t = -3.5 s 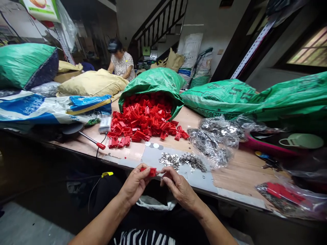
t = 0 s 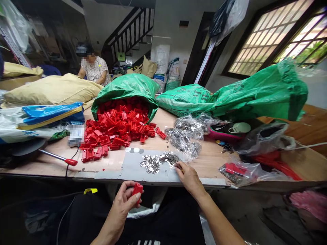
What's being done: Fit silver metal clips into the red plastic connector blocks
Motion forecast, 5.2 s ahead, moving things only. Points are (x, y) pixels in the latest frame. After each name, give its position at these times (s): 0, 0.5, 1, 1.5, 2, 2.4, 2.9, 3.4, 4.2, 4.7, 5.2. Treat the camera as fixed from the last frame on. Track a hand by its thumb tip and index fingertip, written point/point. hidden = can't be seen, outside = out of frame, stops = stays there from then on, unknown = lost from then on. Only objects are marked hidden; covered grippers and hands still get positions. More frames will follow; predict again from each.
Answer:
red plastic connector block: (137, 190) (137, 188) (134, 188) (133, 190) (136, 193) (136, 192) (136, 195) (138, 200) (128, 188) stops
small yellow-handled screwdriver: hidden hidden (155, 181) (151, 184) (152, 180) (152, 180) (151, 184) (152, 190) hidden hidden hidden
left hand: (142, 192)/(138, 185) (141, 193)/(136, 183) (140, 189)/(140, 181) (140, 190)/(140, 180) (141, 193)/(144, 182) (142, 193)/(144, 184) (144, 197)/(144, 187) (145, 208)/(144, 195) (134, 190)/(133, 176) (136, 191)/(133, 179) (138, 192)/(135, 181)
right hand: (176, 167)/(174, 167) (174, 164)/(173, 165) (150, 181)/(150, 183) (145, 183)/(144, 187) (144, 185)/(149, 184) (145, 185)/(149, 185) (145, 191)/(149, 187) (148, 201)/(150, 192) (166, 162)/(163, 161) (165, 163)/(164, 164) (165, 165)/(163, 166)

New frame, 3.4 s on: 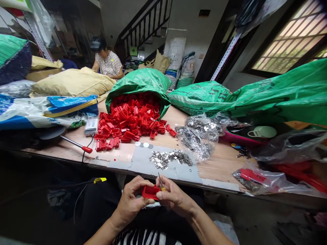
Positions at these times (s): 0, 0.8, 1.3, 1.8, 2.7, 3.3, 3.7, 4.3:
red plastic connector block: (151, 193) (142, 180) (143, 180) (144, 181) (144, 175) (147, 174) (147, 174) (142, 166)
small yellow-handled screwdriver: (162, 185) hidden hidden hidden (171, 166) (163, 170) (157, 173) (151, 170)
left hand: (155, 201)/(154, 188) (145, 183)/(143, 170) (146, 184)/(144, 173) (148, 185)/(145, 174) (145, 178)/(142, 162) (147, 176)/(146, 162) (147, 176)/(146, 163) (145, 171)/(148, 159)
right hand: (158, 195)/(160, 187) (176, 160)/(172, 159) (174, 161)/(174, 162) (175, 163)/(173, 164) (168, 167)/(167, 167) (154, 181)/(150, 183) (155, 177)/(154, 173) (153, 171)/(149, 169)

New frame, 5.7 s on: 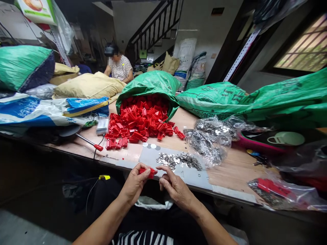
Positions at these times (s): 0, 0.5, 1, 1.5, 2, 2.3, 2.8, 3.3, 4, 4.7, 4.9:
red plastic connector block: (148, 172) (152, 180) (148, 185) hidden hidden hidden hidden hidden hidden hidden hidden
red plastic connector block: (160, 137) (160, 137) (160, 137) (161, 137) (150, 183) (154, 190) (156, 182) (155, 180) (156, 182) (157, 193) (157, 193)
small yellow-handled screwdriver: (160, 177) hidden hidden hidden hidden hidden hidden (184, 176) (175, 178) (169, 187) (169, 187)
left hand: (151, 170)/(148, 172) (150, 172)/(152, 173) (154, 188)/(151, 184) (152, 188)/(150, 183) (150, 179)/(152, 174) (157, 188)/(153, 183) (159, 191)/(154, 177) (160, 188)/(156, 173) (159, 187)/(157, 175) (161, 196)/(162, 185) (161, 200)/(162, 187)
right hand: (162, 179)/(156, 169) (159, 178)/(152, 176) (162, 160)/(159, 156) (161, 141)/(160, 139) (154, 192)/(151, 190) (180, 175)/(177, 172) (185, 165)/(184, 166) (177, 173)/(176, 175) (167, 177)/(165, 178) (162, 191)/(166, 188) (164, 193)/(167, 189)

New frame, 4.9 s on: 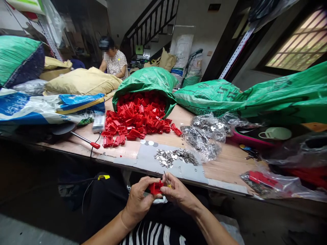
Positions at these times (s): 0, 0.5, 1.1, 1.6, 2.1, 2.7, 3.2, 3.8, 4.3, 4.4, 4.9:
red plastic connector block: (156, 188) (148, 176) (146, 171) (147, 170) (150, 172) (149, 164) (149, 164) (148, 167) (147, 176) stops
small yellow-handled screwdriver: (168, 182) hidden hidden hidden (161, 172) (156, 170) (155, 169) (156, 169) (156, 173) hidden hidden
left hand: (159, 194)/(160, 182) (152, 179)/(148, 171) (148, 172)/(145, 160) (149, 170)/(148, 158) (151, 172)/(151, 160) (151, 170)/(154, 161) (152, 169)/(154, 161) (152, 171)/(153, 163) (145, 168)/(146, 170) (145, 168)/(146, 169) (146, 170)/(146, 173)
right hand: (162, 187)/(166, 183) (162, 170)/(163, 169) (164, 162)/(164, 163) (158, 172)/(155, 175) (156, 177)/(156, 171) (159, 170)/(155, 169) (158, 169)/(155, 170) (158, 170)/(155, 170) (154, 177)/(149, 167) (153, 177)/(148, 169) (156, 172)/(149, 172)

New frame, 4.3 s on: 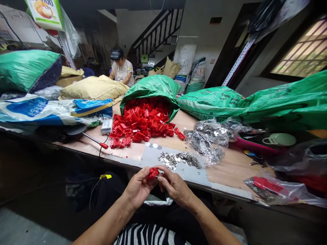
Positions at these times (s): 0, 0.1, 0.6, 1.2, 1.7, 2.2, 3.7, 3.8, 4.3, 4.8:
red plastic connector block: (181, 135) (181, 135) (181, 135) (180, 135) (166, 151) (157, 179) (157, 178) (158, 179) (160, 182) (161, 183)
small yellow-handled screwdriver: (160, 173) hidden hidden hidden hidden hidden (179, 169) (176, 173) (175, 175) (174, 177)
left hand: (150, 167)/(151, 170) (150, 168)/(151, 169) (151, 169)/(151, 172) (155, 187)/(152, 179) (156, 176)/(156, 170) (158, 180)/(157, 175) (153, 171)/(161, 170) (154, 171)/(162, 173) (156, 172)/(162, 180) (159, 174)/(165, 172)
right hand: (159, 177)/(154, 168) (158, 177)/(153, 169) (160, 171)/(154, 172) (177, 144)/(176, 140) (168, 159)/(164, 156) (185, 165)/(183, 161) (174, 169)/(174, 170) (168, 172)/(168, 172) (166, 179)/(160, 180) (166, 178)/(168, 179)

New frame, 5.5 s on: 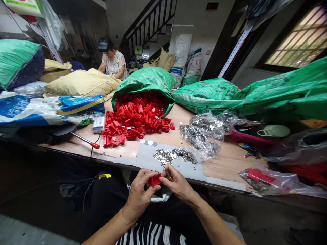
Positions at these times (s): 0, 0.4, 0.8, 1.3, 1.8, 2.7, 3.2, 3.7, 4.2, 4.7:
red plastic connector block: (155, 180) (156, 185) (152, 178) (147, 175) (146, 168) (148, 167) (147, 163) (147, 164) (147, 164) (144, 165)
small yellow-handled screwdriver: (168, 176) (168, 180) (169, 173) hidden hidden (163, 166) (155, 168) (154, 168) (154, 168) (157, 163)
left hand: (160, 186)/(159, 174) (159, 190)/(161, 180) (154, 183)/(154, 174) (149, 179)/(149, 167) (147, 169)/(145, 160) (151, 170)/(149, 160) (150, 168)/(153, 158) (150, 168)/(153, 158) (150, 169)/(154, 160) (149, 169)/(149, 161)
right hand: (160, 177)/(165, 176) (162, 184)/(160, 176) (160, 174)/(160, 168) (160, 157)/(160, 157) (156, 165)/(153, 165) (160, 168)/(155, 163) (157, 168)/(154, 167) (157, 168)/(153, 169) (157, 168)/(153, 170) (159, 164)/(155, 164)

